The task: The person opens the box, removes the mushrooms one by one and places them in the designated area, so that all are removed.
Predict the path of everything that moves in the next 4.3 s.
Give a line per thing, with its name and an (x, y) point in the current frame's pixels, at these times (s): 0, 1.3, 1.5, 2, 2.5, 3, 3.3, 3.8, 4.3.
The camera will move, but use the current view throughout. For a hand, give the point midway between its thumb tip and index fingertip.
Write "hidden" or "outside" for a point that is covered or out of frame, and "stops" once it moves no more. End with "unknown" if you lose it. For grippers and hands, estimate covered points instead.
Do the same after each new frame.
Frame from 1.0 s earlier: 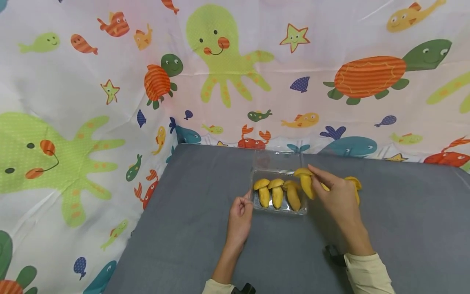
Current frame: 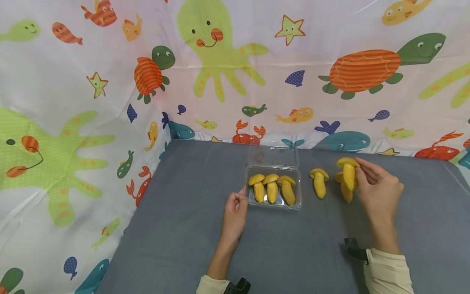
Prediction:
bright yellow mushroom: (349, 172) (372, 184) (372, 185) (371, 187) stops
right hand: (357, 161) (381, 174) (382, 175) (380, 178) (381, 179) stops

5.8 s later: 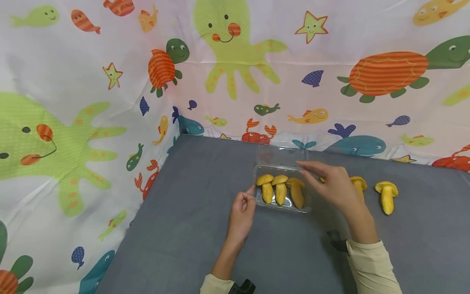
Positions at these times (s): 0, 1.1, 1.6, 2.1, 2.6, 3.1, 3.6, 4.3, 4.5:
yellow mushroom: (267, 189) (267, 189) (267, 189) (265, 189) (265, 189) (267, 187) (276, 184) (299, 187) (307, 189)
right hand: (301, 169) (267, 181) (268, 180) (266, 180) (267, 181) (270, 176) (280, 173) (307, 175) (315, 177)

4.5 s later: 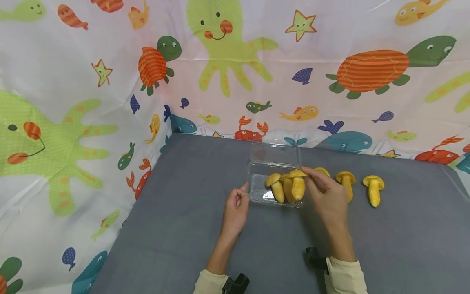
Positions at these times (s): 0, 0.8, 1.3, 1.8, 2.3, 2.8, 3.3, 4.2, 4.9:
yellow mushroom: (298, 185) (322, 190) (327, 200) (326, 207) (326, 211) stops
right hand: (306, 172) (330, 180) (334, 187) (332, 194) (329, 197) (330, 201) (332, 204) (341, 200) (335, 191)

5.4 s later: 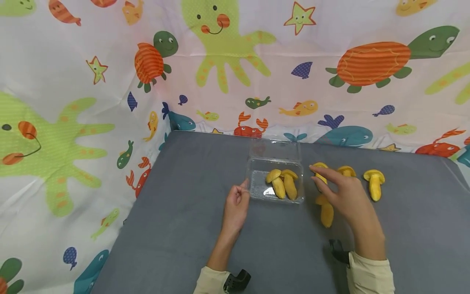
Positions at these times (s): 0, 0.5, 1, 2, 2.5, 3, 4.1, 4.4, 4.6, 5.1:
yellow mushroom: (277, 184) (277, 184) (277, 184) (274, 184) (266, 184) (266, 184) (274, 180) (283, 179) (288, 178) (300, 180)
right hand: (313, 175) (288, 171) (276, 174) (271, 175) (266, 175) (267, 175) (276, 169) (285, 167) (291, 165) (303, 167)

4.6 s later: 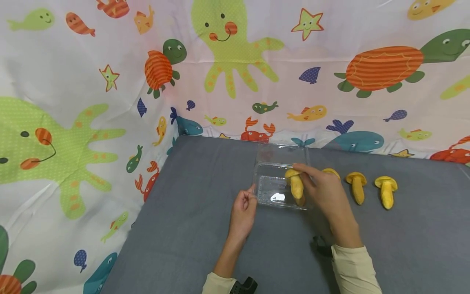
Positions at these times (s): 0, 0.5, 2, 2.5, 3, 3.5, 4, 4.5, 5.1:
yellow mushroom: (296, 183) (308, 186) (352, 197) (360, 204) (365, 212) (365, 216) (366, 219) stops
right hand: (298, 170) (311, 172) (357, 183) (367, 190) (372, 196) (371, 201) (371, 203) (371, 205) (372, 208)

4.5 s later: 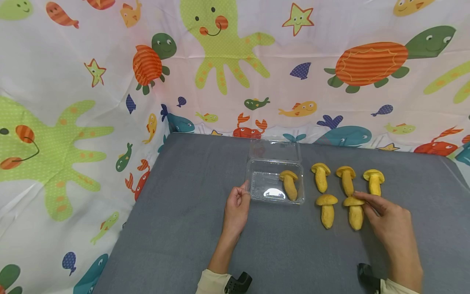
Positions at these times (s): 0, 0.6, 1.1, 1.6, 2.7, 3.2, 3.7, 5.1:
right hand: (360, 198) (361, 201) (368, 202) (357, 193) (310, 174) (292, 172) (287, 172) (288, 174)

